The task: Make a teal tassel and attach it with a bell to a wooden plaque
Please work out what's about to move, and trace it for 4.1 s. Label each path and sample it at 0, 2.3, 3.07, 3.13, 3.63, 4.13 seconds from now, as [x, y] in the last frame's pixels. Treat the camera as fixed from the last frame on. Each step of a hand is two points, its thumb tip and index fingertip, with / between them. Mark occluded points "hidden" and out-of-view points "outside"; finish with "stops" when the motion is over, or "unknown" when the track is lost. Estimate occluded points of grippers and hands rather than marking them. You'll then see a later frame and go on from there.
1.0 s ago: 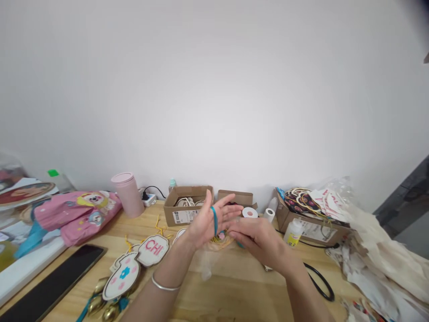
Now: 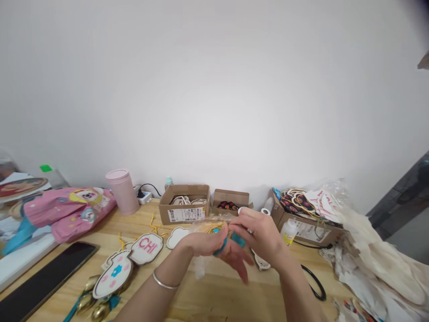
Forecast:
teal thread loop bundle: [222, 246] [197, 219] [225, 259] [219, 257] [221, 227] [214, 232]
left hand: [236, 226]/[257, 266] [183, 185]/[211, 175] [231, 216]/[260, 297] [221, 212]/[257, 282] [218, 200]/[244, 212] [200, 197]/[240, 203]
right hand: [231, 223]/[230, 228] [207, 229]/[196, 239] [242, 224]/[240, 229] [239, 223]/[237, 231] [236, 235]/[232, 236] unknown

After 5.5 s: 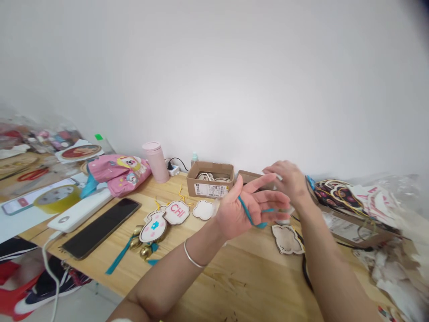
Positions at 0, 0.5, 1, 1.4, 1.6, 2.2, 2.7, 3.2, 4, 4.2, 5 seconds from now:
teal thread loop bundle: [245, 210] [199, 201] [238, 208] [227, 187] [251, 210] [251, 208] [253, 223] [239, 205] [247, 224] [249, 228] [230, 196]
left hand: [241, 178]/[276, 178] [194, 164]/[220, 147] [234, 170]/[266, 167] [215, 161]/[235, 152] [250, 181]/[280, 205] [270, 208]/[282, 214] [272, 240]/[288, 245] [232, 170]/[269, 165] [269, 225]/[267, 265] [251, 189]/[279, 247] [217, 167]/[242, 151]

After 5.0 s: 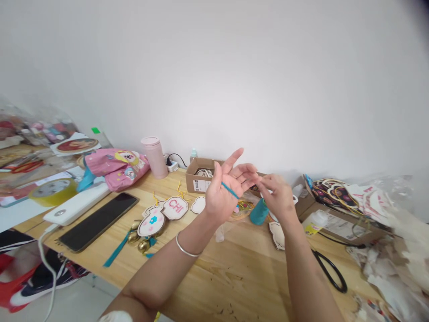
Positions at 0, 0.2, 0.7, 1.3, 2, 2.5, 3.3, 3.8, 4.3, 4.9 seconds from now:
teal thread loop bundle: [230, 191] [229, 190] [222, 186] [234, 197] [253, 209] [238, 198] [244, 204] [252, 207] [248, 206] [242, 204]
left hand: [217, 162]/[242, 146] [215, 160]/[232, 142] [216, 160]/[233, 145] [221, 160]/[250, 148] [246, 177]/[285, 196] [220, 160]/[265, 168] [230, 165]/[274, 187] [246, 177]/[279, 202] unknown

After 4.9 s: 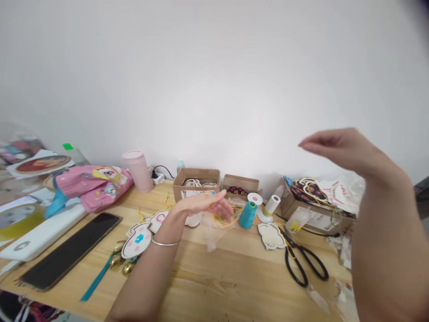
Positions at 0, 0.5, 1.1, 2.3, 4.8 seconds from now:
teal thread loop bundle: [227, 211] [220, 209] [232, 208] [249, 234] [218, 315]
large black scissors: [299, 254] [299, 254] [299, 254] [299, 254] [311, 321]
left hand: [227, 192]/[235, 216] [210, 173]/[247, 174] [222, 175]/[254, 181] [253, 201]/[263, 256] outside

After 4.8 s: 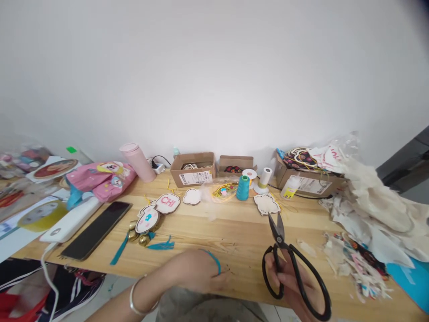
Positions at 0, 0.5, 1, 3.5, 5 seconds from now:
teal thread loop bundle: [215, 261] [186, 287] hidden hidden [201, 208]
large black scissors: [286, 255] [252, 294] [243, 284] [299, 237] [299, 237]
left hand: [235, 277]/[229, 307] outside unknown
right hand: [282, 264]/[275, 253] [254, 290]/[239, 294] [250, 274]/[231, 295] [219, 226]/[211, 227] [204, 210]/[204, 210]

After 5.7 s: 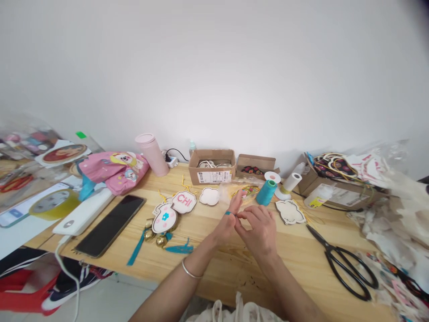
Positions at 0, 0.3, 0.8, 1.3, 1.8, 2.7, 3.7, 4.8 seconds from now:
teal thread loop bundle: [229, 213] [230, 215] [230, 217] [234, 220] [241, 220] [239, 224] [249, 225] hidden
left hand: [233, 215]/[243, 191] [242, 220]/[242, 191] [254, 236]/[247, 197] [258, 241]/[254, 209] [267, 241]/[264, 225] [263, 246]/[248, 207] [260, 224]/[266, 213] [244, 211]/[250, 230]
right hand: [240, 215]/[238, 219] [240, 218]/[239, 217] [241, 218]/[243, 225] [249, 221]/[249, 226] [257, 220]/[257, 226] [252, 222]/[250, 225] [253, 230]/[250, 227] [244, 215]/[243, 216]

